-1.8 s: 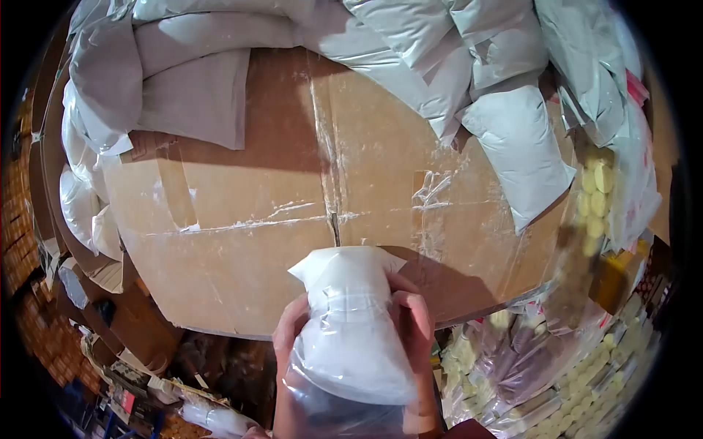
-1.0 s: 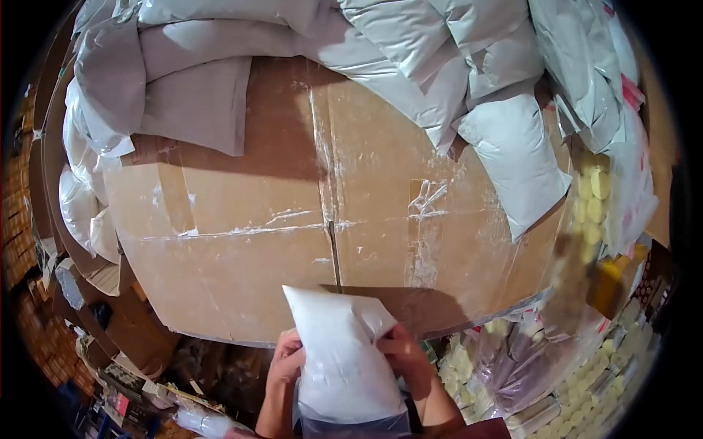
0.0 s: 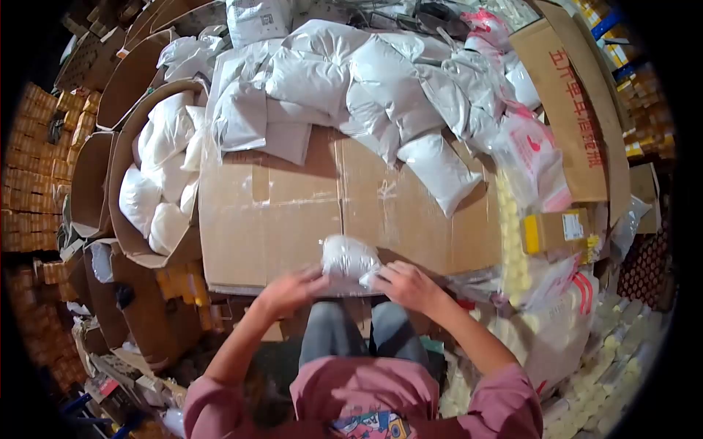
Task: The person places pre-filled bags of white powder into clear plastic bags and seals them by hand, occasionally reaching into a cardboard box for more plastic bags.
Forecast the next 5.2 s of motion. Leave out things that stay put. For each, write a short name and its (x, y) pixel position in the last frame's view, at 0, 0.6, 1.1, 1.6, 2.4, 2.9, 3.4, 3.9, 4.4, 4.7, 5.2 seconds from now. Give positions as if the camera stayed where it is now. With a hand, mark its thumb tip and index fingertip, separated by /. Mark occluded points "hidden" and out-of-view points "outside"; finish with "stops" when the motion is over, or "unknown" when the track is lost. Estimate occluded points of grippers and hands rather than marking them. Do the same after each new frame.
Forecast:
white powder bag: (350, 263) (353, 286) (351, 297) (351, 303) (353, 307) (355, 295) (347, 304) (348, 296) (353, 192) (357, 204) (359, 225)
clear zip bag with label: (350, 269) (353, 289) (351, 300) (351, 306) (353, 309) (355, 299) (347, 309) (348, 301) (353, 203) (356, 216) (360, 231)
left hand: (314, 289)/(326, 280) (320, 291)/(322, 288) (318, 315)/(320, 308) (330, 312)/(327, 298) (323, 313)/(317, 312) (322, 303)/(321, 300) (314, 316)/(307, 313) (315, 304)/(315, 303) (310, 227)/(315, 220) (331, 250)/(334, 243) (331, 272)/(326, 265)
right hand: (384, 285)/(378, 282) (388, 286)/(389, 285) (373, 305)/(383, 297) (384, 306)/(387, 296) (383, 304)/(394, 305) (392, 301)/(393, 298) (378, 306)/(384, 300) (381, 297)/(384, 295) (397, 224)/(399, 226) (388, 251)/(384, 246) (389, 269)/(390, 262)

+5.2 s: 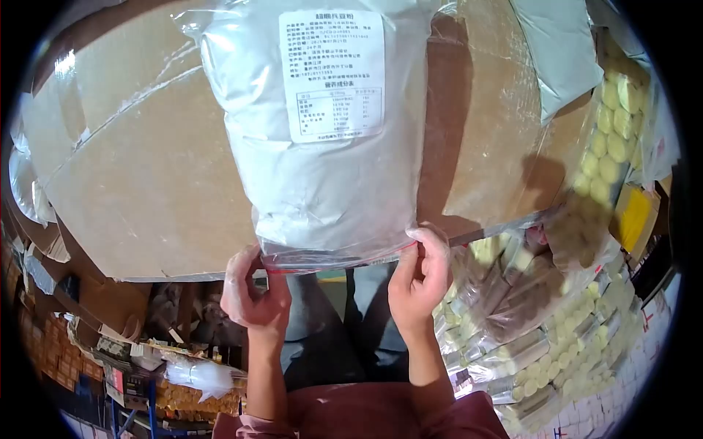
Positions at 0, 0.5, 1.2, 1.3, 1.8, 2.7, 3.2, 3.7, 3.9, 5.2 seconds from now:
white powder bag: (327, 115) (397, 281) hidden (643, 217) (346, 134) (337, 133) (339, 134) (336, 135) (334, 141) (354, 143)
clear zip bag with label: (330, 134) (382, 395) hidden (539, 408) (346, 155) (338, 149) (340, 151) (338, 153) (336, 158) (351, 164)
left hand: (269, 256)/(253, 246) outside unknown
right hand: (411, 240)/(415, 230) (563, 409)/(568, 426) unknown

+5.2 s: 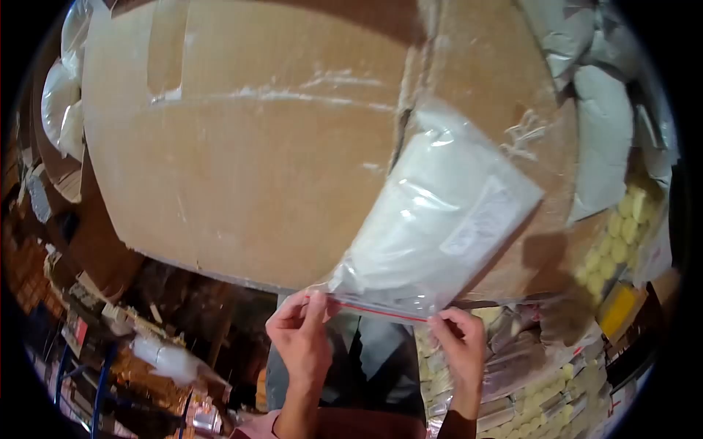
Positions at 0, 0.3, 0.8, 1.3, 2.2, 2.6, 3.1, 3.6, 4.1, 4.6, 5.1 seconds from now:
white powder bag: (434, 209) (429, 220) (500, 372) hidden hidden hidden hidden hidden hidden hidden hidden
clear zip bag with label: (426, 225) (419, 238) (470, 386) hidden hidden hidden hidden hidden hidden hidden hidden
clear zip bag: hidden hidden hidden hidden hidden hidden hidden hidden (659, 247) outside hidden
left hand: (317, 295)/(319, 289) (297, 303)/(306, 291) outside/(449, 356) unknown
right hand: (430, 320)/(431, 326) (426, 324)/(430, 320) (454, 404)/(485, 335) outside (430, 388)/(424, 380) (543, 375)/(540, 368) (655, 246)/(652, 247) (658, 242)/(657, 239) (662, 261)/(658, 265) outside unknown

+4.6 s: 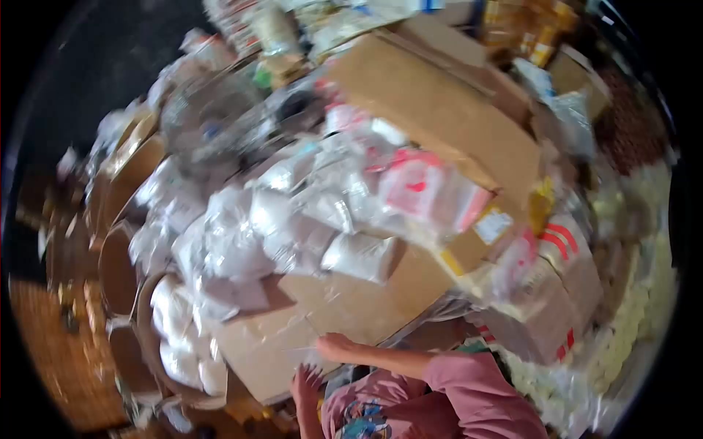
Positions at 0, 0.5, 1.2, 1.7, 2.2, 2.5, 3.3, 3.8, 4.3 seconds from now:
clear zip bag: (308, 357) (282, 388) (216, 429) (213, 424) (209, 432) (213, 438) (214, 433) outside (249, 428)
left hand: (301, 366)/(308, 366) (296, 377)/(302, 378) (227, 416)/(230, 413) (222, 421)/(224, 419) (221, 425)/(222, 423) (225, 425)/(226, 424) (235, 425)/(236, 426) (251, 426)/(253, 428) (264, 415)/(266, 420)
right hand: (320, 351)/(324, 350) (299, 385)/(292, 374) (233, 421)/(232, 413) (232, 426)/(232, 419) (229, 431)/(226, 422) (232, 433)/(224, 425) (244, 429)/(237, 425) (256, 431)/(257, 425) (267, 419)/(270, 418)

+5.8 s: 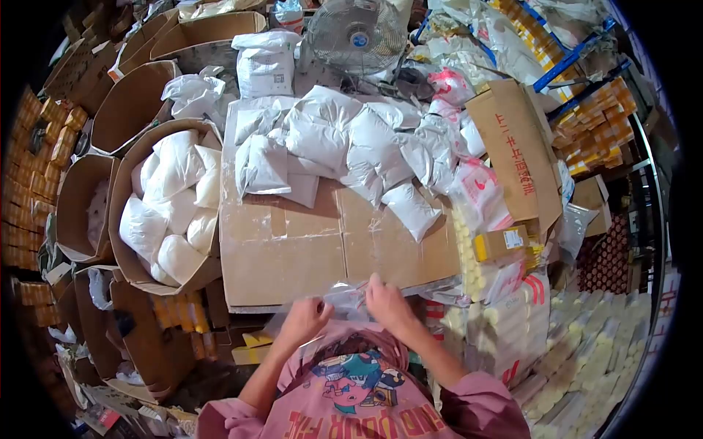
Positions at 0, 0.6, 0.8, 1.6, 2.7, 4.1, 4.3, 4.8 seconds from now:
white powder bag: (412, 211) (412, 211) (412, 211) (412, 211) (408, 209) (352, 251) (335, 251) (325, 269)
clear zip bag: (335, 307) (315, 307) (297, 317) (346, 326) (441, 240) (357, 281) (340, 302) (334, 307)
left hand: (331, 305)/(320, 312) (309, 298)/(301, 309) (302, 287)/(294, 295) (354, 308)/(351, 293) (420, 236)/(415, 238) (336, 259)/(338, 274) (320, 280)/(318, 292) (312, 307)/(310, 308)
right hand: (369, 290)/(373, 288) (335, 299)/(339, 297) (332, 310)/(337, 310) (385, 316)/(390, 315) (437, 213)/(437, 215) (385, 260)/(389, 257) (360, 277)/(363, 281) (357, 304)/(356, 307)

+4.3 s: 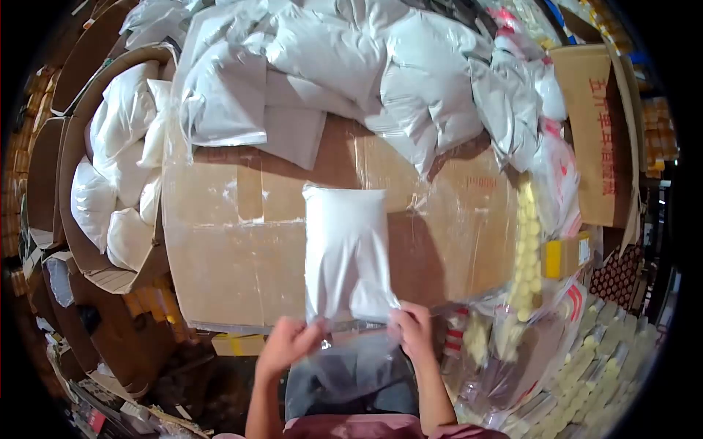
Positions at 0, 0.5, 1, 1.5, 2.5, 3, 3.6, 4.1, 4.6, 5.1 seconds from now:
white powder bag: (348, 252) (329, 272) (329, 272) (335, 269) (335, 263) (332, 245) (338, 288) (337, 292) (335, 302) (341, 311)
clear zip bag: (354, 362) (340, 356) (346, 326) (345, 328) (351, 314) (341, 295) (348, 318) (346, 324) (342, 333) (350, 335)
left hand: (319, 323)/(314, 343) (303, 358)/(301, 356) (305, 320)/(300, 311) (314, 324)/(312, 329) (316, 325)/(316, 316) (315, 294)/(304, 291) (316, 293)/(305, 294) (305, 307)/(295, 299) (315, 305)/(310, 301) (319, 310)/(316, 310)
right hand: (391, 312)/(396, 320) (379, 350)/(377, 352) (373, 309)/(372, 303) (374, 306)/(376, 311) (372, 289)/(376, 281) (365, 261)/(370, 259) (365, 268)/(365, 273) (357, 278)/(367, 277) (361, 294)/(367, 300) (360, 293)/(365, 296)

